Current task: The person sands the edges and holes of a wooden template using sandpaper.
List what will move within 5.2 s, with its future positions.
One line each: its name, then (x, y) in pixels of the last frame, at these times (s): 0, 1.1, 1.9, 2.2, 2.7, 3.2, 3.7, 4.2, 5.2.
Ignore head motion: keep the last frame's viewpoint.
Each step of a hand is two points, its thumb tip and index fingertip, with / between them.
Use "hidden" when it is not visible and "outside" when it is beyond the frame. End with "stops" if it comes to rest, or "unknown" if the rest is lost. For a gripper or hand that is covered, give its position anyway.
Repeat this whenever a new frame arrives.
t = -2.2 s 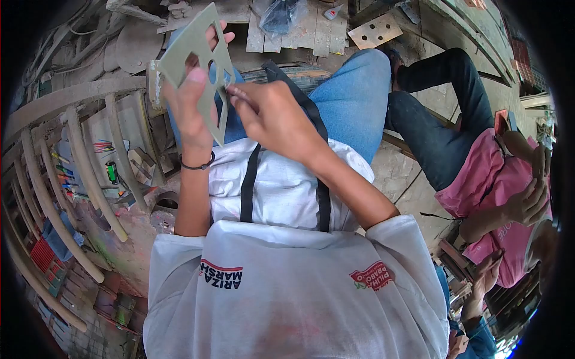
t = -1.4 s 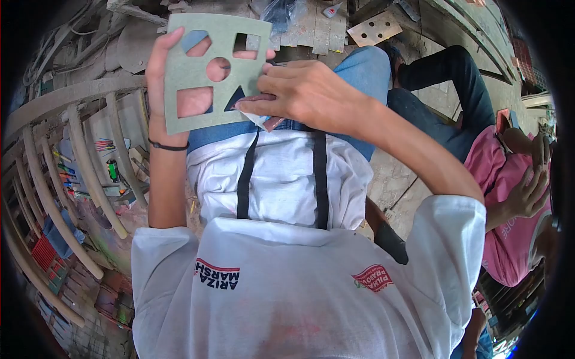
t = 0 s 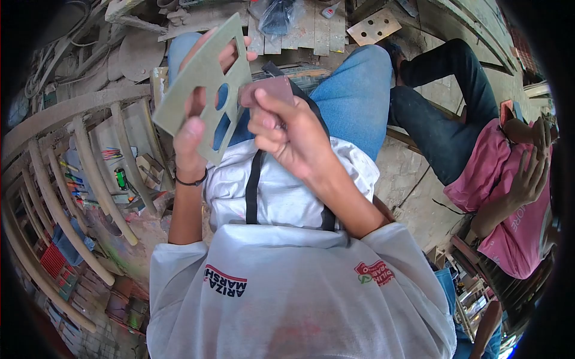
green square wooden template with shape cutouts: (208, 92) (183, 94) (175, 87) (176, 82) (206, 74) (263, 61) (260, 59) (259, 65) (255, 61)
folded reddish-brown sandpaper: (268, 91) (288, 102) (247, 144) (251, 146) (301, 60) (321, 57) (322, 58) (326, 64) (315, 55)
left hand: (189, 113)/(213, 29) (103, 120)/(174, 73) (105, 114)/(133, 40) (114, 91)/(160, 29) (146, 74)/(195, 30) (239, 65)/(245, 57) (256, 90)/(261, 86) (261, 97)/(265, 93) (265, 98)/(260, 93)
right hand: (260, 92)/(253, 104) (281, 111)/(270, 87) (260, 140)/(232, 107) (257, 148)/(231, 119) (279, 67)/(284, 40) (297, 58)/(294, 55) (297, 60)/(294, 57) (300, 66)/(296, 64) (291, 58)/(288, 43)

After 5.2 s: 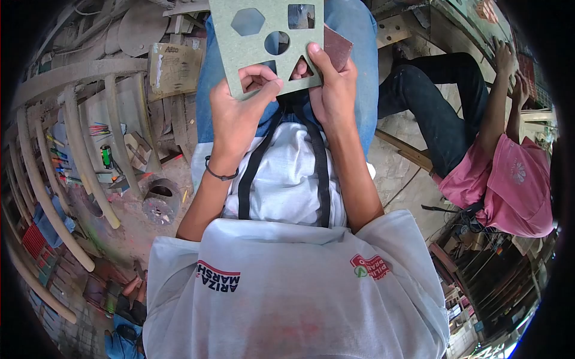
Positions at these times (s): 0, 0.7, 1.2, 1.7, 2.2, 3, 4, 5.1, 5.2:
green square wooden template with shape cutouts: (274, 43) (285, 31) (186, 31) (151, 63) (199, 78) (216, 63) (222, 60) stops
folded reddish-brown sandpaper: (336, 48) (332, 42) (303, 53) (293, 52) (281, 55) (285, 70) (296, 64) (282, 57) (282, 60)
left hand: (279, 82)/(274, 76) (283, 78)/(279, 55) (153, 69)/(152, 60) (86, 78)/(99, 64) (228, 52)/(253, 43) (217, 52)/(266, 48) (226, 52)/(276, 59) (239, 57)/(261, 51) (239, 54)/(260, 50)
right hand: (312, 46)/(310, 31) (316, 38)/(308, 36) (287, 55)/(284, 48) (285, 56)/(286, 45) (284, 64)/(278, 43) (290, 81)/(266, 57) (302, 77)/(274, 61) (266, 56)/(261, 74) (264, 60)/(259, 77)

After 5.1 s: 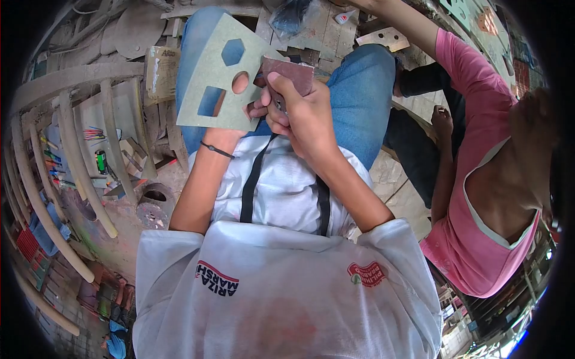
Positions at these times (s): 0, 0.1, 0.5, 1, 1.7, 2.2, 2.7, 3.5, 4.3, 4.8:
green square wooden template with shape cutouts: (229, 77) (229, 77) (223, 105) (220, 105) (224, 82) (224, 73) (224, 77) (222, 84) (251, 102) (268, 107)
folded reddish-brown sandpaper: (289, 76) (289, 79) (270, 106) (262, 112) (288, 80) (281, 97) (265, 110) (265, 84) (292, 90) (330, 105)
left hand: (245, 72)/(265, 65) (245, 70)/(265, 64) (254, 77)/(277, 69) (260, 79)/(266, 82) (241, 66)/(271, 71) (246, 64)/(269, 61) (239, 69)/(264, 63) (248, 66)/(257, 57) (236, 47)/(240, 52) (242, 45)/(233, 44)
right hand: (273, 74)/(267, 92) (271, 79)/(265, 95) (255, 111)/(254, 126) (270, 122)/(252, 98) (300, 89)/(277, 73) (271, 105)/(258, 83) (258, 114)/(240, 94) (267, 95)/(249, 58) (297, 88)/(296, 104) (323, 116)/(314, 121)

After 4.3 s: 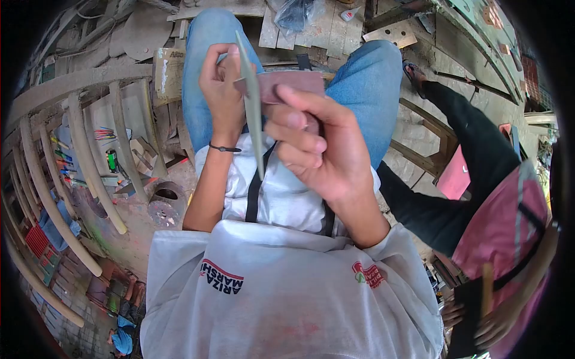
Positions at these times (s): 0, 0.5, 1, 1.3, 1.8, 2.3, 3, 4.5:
green square wooden template with shape cutouts: (252, 101) (269, 105) (259, 102) (258, 98) (261, 111) (250, 116) (263, 118) (242, 103)
folded reddish-brown sandpaper: (286, 86) (329, 100) (338, 86) (324, 89) (320, 80) (362, 80) (337, 100) (315, 102)
left hand: (236, 47)/(240, 52) (240, 45)/(232, 44) (261, 51)/(245, 46) (238, 52)/(233, 57) (205, 66)/(263, 71) (178, 83)/(250, 68) (242, 69)/(294, 82) (203, 54)/(279, 59)
right hand: (292, 84)/(290, 100) (323, 112)/(314, 117) (327, 88)/(319, 83) (293, 100)/(296, 73) (296, 94)/(303, 65) (333, 79)/(345, 56) (334, 105)/(326, 86) (322, 109)/(291, 98)

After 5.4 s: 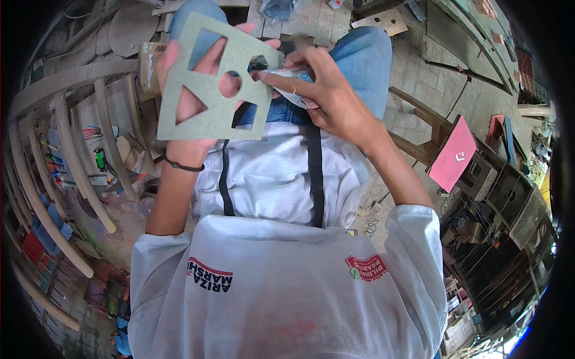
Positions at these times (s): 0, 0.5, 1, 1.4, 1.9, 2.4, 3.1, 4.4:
green square wooden template with shape cutouts: (223, 83) (219, 82) (225, 83) (235, 83) (271, 85) (257, 84) (218, 82) (294, 78)
folded reddish-brown sandpaper: (292, 87) (288, 90) (281, 86) (273, 80) (309, 64) (293, 71) (283, 75) (364, 68)
left hand: (163, 39)/(253, 26) (148, 56)/(237, 22) (162, 67)/(242, 21) (209, 103)/(240, 21) (285, 143)/(276, 24) (271, 126)/(280, 31) (185, 29)/(262, 41) (251, 56)/(245, 46)
right hand: (316, 95)/(264, 78) (305, 98)/(264, 77) (295, 91)/(257, 65) (264, 91)/(249, 61) (287, 55)/(272, 62) (274, 73)/(268, 80) (299, 80)/(263, 66) (349, 72)/(333, 66)

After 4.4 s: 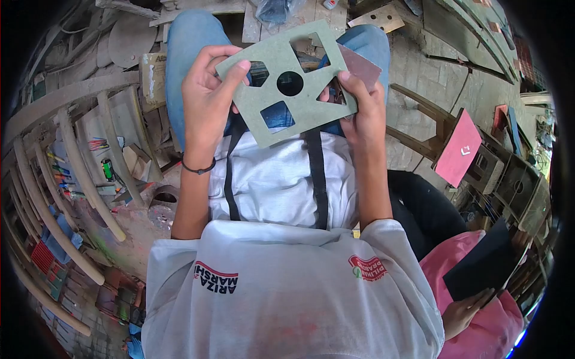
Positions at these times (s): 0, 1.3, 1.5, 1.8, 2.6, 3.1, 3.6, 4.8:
green square wooden template with shape cutouts: (289, 83) (267, 81) (259, 80) (259, 92) (265, 94) (261, 93) (245, 87) (201, 90)
folded reddish-brown sandpaper: (358, 69) (341, 74) (333, 71) (350, 72) (264, 146) (271, 121) (292, 108) (267, 81)
left hand: (246, 65)/(239, 55) (192, 69)/(228, 82) (186, 67)/(226, 79) (194, 64)/(232, 83) (211, 60)/(270, 60) (202, 63)/(272, 60) (176, 64)/(243, 50) (147, 75)/(204, 58)
right hand: (343, 74)/(328, 69) (328, 73)/(312, 66) (314, 74)/(310, 58) (332, 72)/(338, 50) (267, 155)/(234, 142) (264, 135)/(242, 110) (281, 118)/(266, 95) (257, 88)/(245, 74)

